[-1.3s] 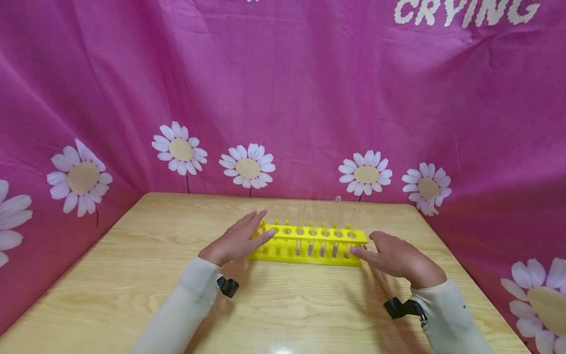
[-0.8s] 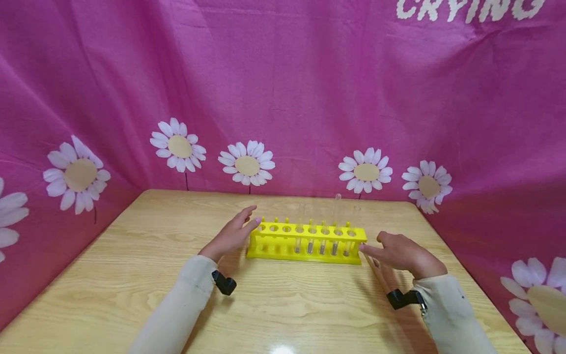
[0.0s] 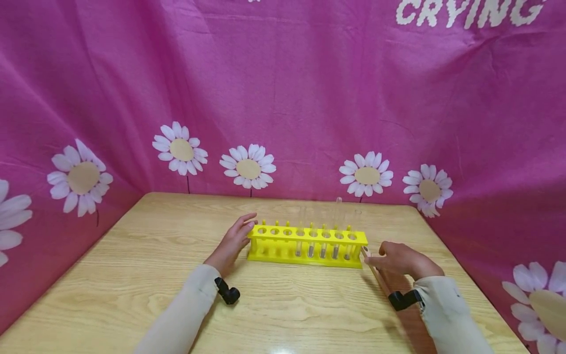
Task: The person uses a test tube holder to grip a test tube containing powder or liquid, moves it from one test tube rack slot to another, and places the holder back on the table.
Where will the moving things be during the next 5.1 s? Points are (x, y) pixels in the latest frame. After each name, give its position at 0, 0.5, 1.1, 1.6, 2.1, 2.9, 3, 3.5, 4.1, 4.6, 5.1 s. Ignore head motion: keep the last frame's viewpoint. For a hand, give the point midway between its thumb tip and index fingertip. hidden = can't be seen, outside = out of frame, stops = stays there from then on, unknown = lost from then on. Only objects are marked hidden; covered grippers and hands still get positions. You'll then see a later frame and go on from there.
wooden test tube holder: (378, 274) (378, 274) (378, 274) (378, 274) (377, 273) (379, 269) (380, 268) (392, 244) (393, 214) (380, 212) (362, 217)
left hand: (260, 216) (262, 219) (263, 221) (264, 221) (264, 221) (264, 221) (263, 221) (264, 221) (264, 221) (266, 223) (269, 224)
right hand: (372, 257) (372, 264) (374, 267) (376, 267) (376, 267) (373, 260) (374, 259) (387, 244) (392, 221) (382, 219) (364, 224)

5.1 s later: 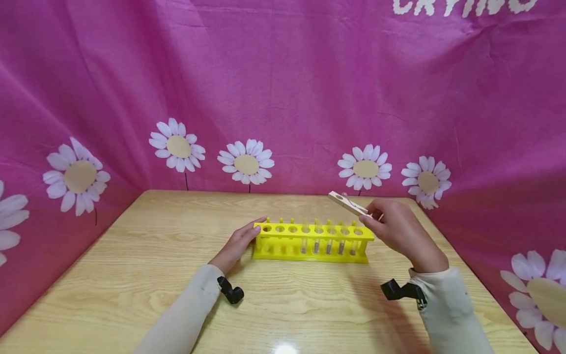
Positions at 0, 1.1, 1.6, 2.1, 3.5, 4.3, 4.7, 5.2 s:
wooden test tube holder: (358, 209) (332, 213) (331, 214) (330, 214) (324, 225) (324, 230) stops
right hand: (362, 217) (337, 219) (337, 220) (335, 221) (330, 229) (330, 234) stops

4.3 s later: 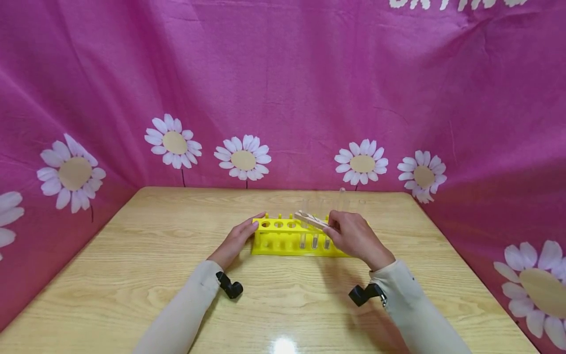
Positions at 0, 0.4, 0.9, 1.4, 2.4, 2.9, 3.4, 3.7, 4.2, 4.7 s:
glass test tube with powder: (304, 223) (304, 223) (304, 223) (304, 223) (305, 224) (305, 224) (305, 223) (306, 222) (304, 217) (307, 209)

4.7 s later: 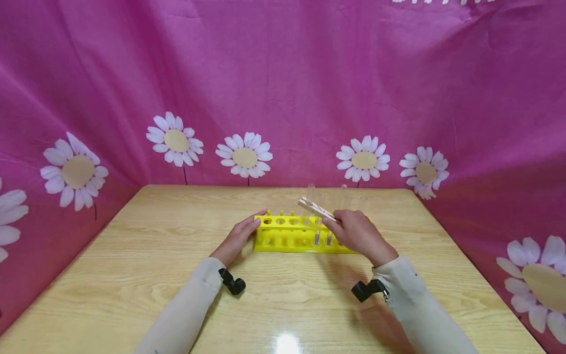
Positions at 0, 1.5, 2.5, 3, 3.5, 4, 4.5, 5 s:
wooden test tube holder: (325, 213) (325, 206) (324, 201) (320, 203) (315, 207) (311, 213) (309, 215) (309, 218)
glass test tube with powder: (309, 206) (309, 198) (308, 194) (304, 195) (300, 198) (297, 204) (295, 208) (294, 213)
right hand: (328, 226) (328, 219) (325, 215) (322, 216) (318, 220) (315, 225) (314, 227) (313, 230)

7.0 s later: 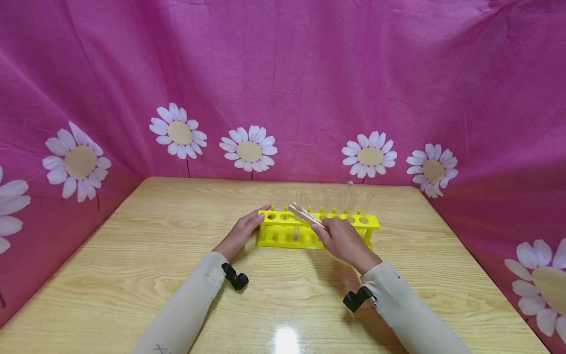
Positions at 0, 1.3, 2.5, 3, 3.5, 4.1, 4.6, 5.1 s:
wooden test tube holder: (313, 219) (316, 214) (320, 204) (322, 203) (327, 201) (339, 193) (355, 184) (371, 178)
right hand: (318, 231) (320, 226) (323, 218) (324, 216) (327, 213) (338, 204) (354, 191) (370, 184)

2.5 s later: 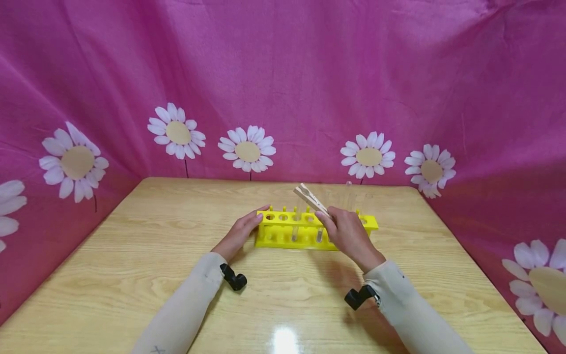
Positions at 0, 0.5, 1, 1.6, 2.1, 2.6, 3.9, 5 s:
wooden test tube holder: (318, 205) (321, 203) (326, 201) (338, 194) (353, 184) (369, 179) (400, 205) (393, 242)
right hand: (322, 219) (323, 216) (326, 213) (337, 205) (352, 191) (369, 184) (396, 201) (393, 242)

